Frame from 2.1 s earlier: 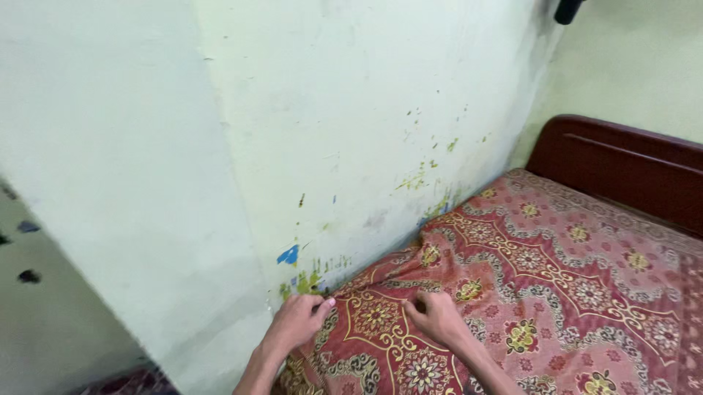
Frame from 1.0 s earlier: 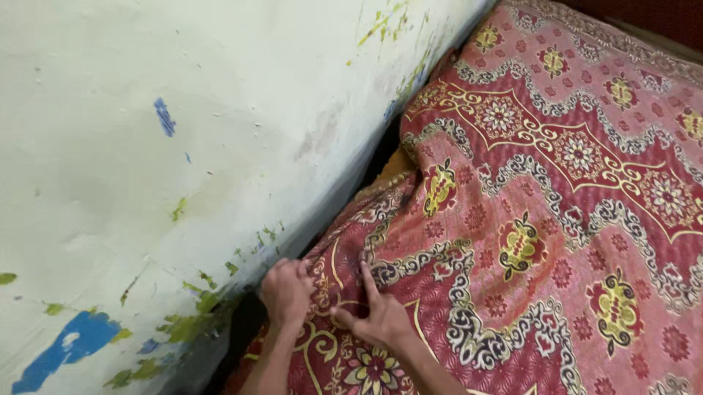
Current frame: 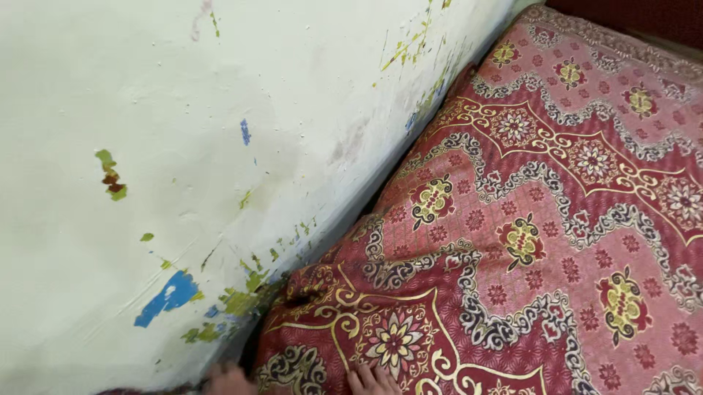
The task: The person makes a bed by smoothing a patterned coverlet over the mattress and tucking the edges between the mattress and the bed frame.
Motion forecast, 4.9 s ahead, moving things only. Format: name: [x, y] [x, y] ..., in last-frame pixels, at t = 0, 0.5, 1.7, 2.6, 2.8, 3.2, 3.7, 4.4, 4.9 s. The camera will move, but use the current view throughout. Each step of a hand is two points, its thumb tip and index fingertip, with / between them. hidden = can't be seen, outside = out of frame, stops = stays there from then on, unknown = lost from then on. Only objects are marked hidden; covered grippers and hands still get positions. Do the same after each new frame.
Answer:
red patterned coverlet: [533, 208] [531, 223] [540, 228] [526, 241] [519, 243] [512, 242] [484, 252] [450, 253] [485, 253]
left hand: [249, 359]/[237, 338] [232, 391]/[231, 392] outside/[236, 384] outside/[253, 372] outside/[240, 394] outside/[251, 394] [223, 352]/[220, 346] [220, 319]/[207, 315] [225, 306]/[217, 296]
right hand: [332, 380]/[343, 349] outside outside outside outside outside outside outside outside

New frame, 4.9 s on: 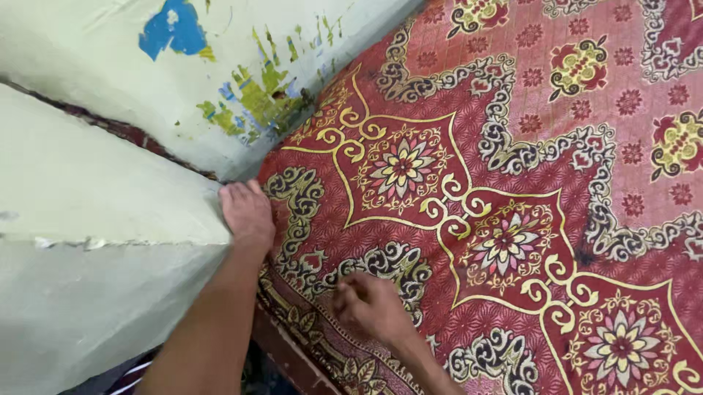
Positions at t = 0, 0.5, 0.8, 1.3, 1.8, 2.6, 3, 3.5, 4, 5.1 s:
red patterned coverlet: [538, 154] [621, 157] [607, 155] [588, 130] [620, 128] [637, 147] [652, 140] [664, 159] [668, 167] [644, 192]
left hand: [255, 202]/[247, 193] [460, 347]/[433, 322] [431, 390]/[428, 375] [593, 321]/[556, 311] [677, 386]/[674, 333] outside outside outside outside outside/[653, 369]
right hand: [345, 290]/[338, 297] [481, 376]/[508, 360] [495, 362]/[494, 362] [670, 367]/[681, 385] outside outside outside outside outside outside/[674, 391]

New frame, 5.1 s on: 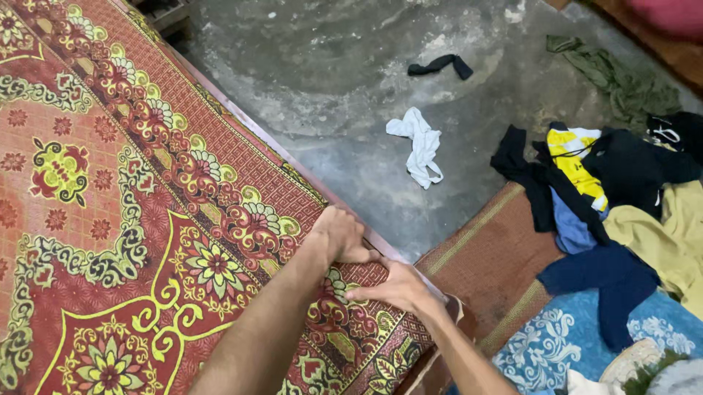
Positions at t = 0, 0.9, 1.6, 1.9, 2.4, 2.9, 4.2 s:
red patterned coverlet: [137, 230] [142, 206] [141, 185] [162, 186] outside stops
flat brown woven pillow: [489, 269] [489, 269] [489, 269] [489, 269] [489, 269] [489, 269] outside
left hand: [380, 257]/[351, 238] [391, 254]/[367, 243] [360, 195]/[336, 180] [391, 180]/[371, 187] [587, 261]/[555, 257] [553, 286]/[504, 252] outside
right hand: [353, 302]/[365, 238] [372, 310]/[379, 288] [346, 248]/[364, 195] [385, 257]/[401, 233] [607, 305]/[607, 316] [579, 329]/[618, 335] outside

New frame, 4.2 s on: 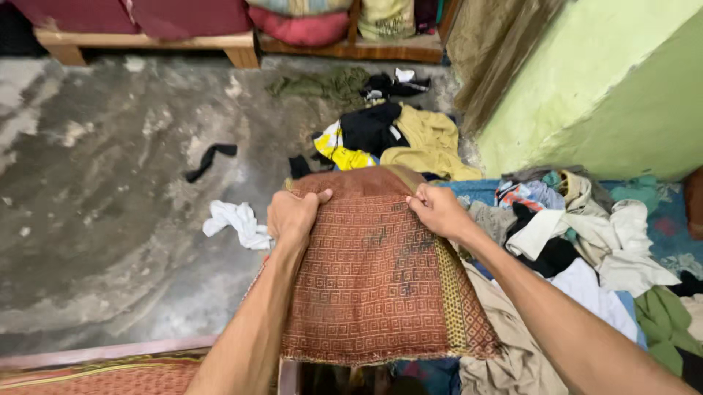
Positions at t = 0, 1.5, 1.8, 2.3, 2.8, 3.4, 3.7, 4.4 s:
flat brown woven pillow: [368, 263] outside outside outside outside outside outside outside
left hand: [324, 197]/[303, 216] outside outside outside outside outside outside outside
right hand: [408, 199]/[424, 205] outside outside outside [133, 394]/[174, 341] [200, 370]/[206, 320] outside outside

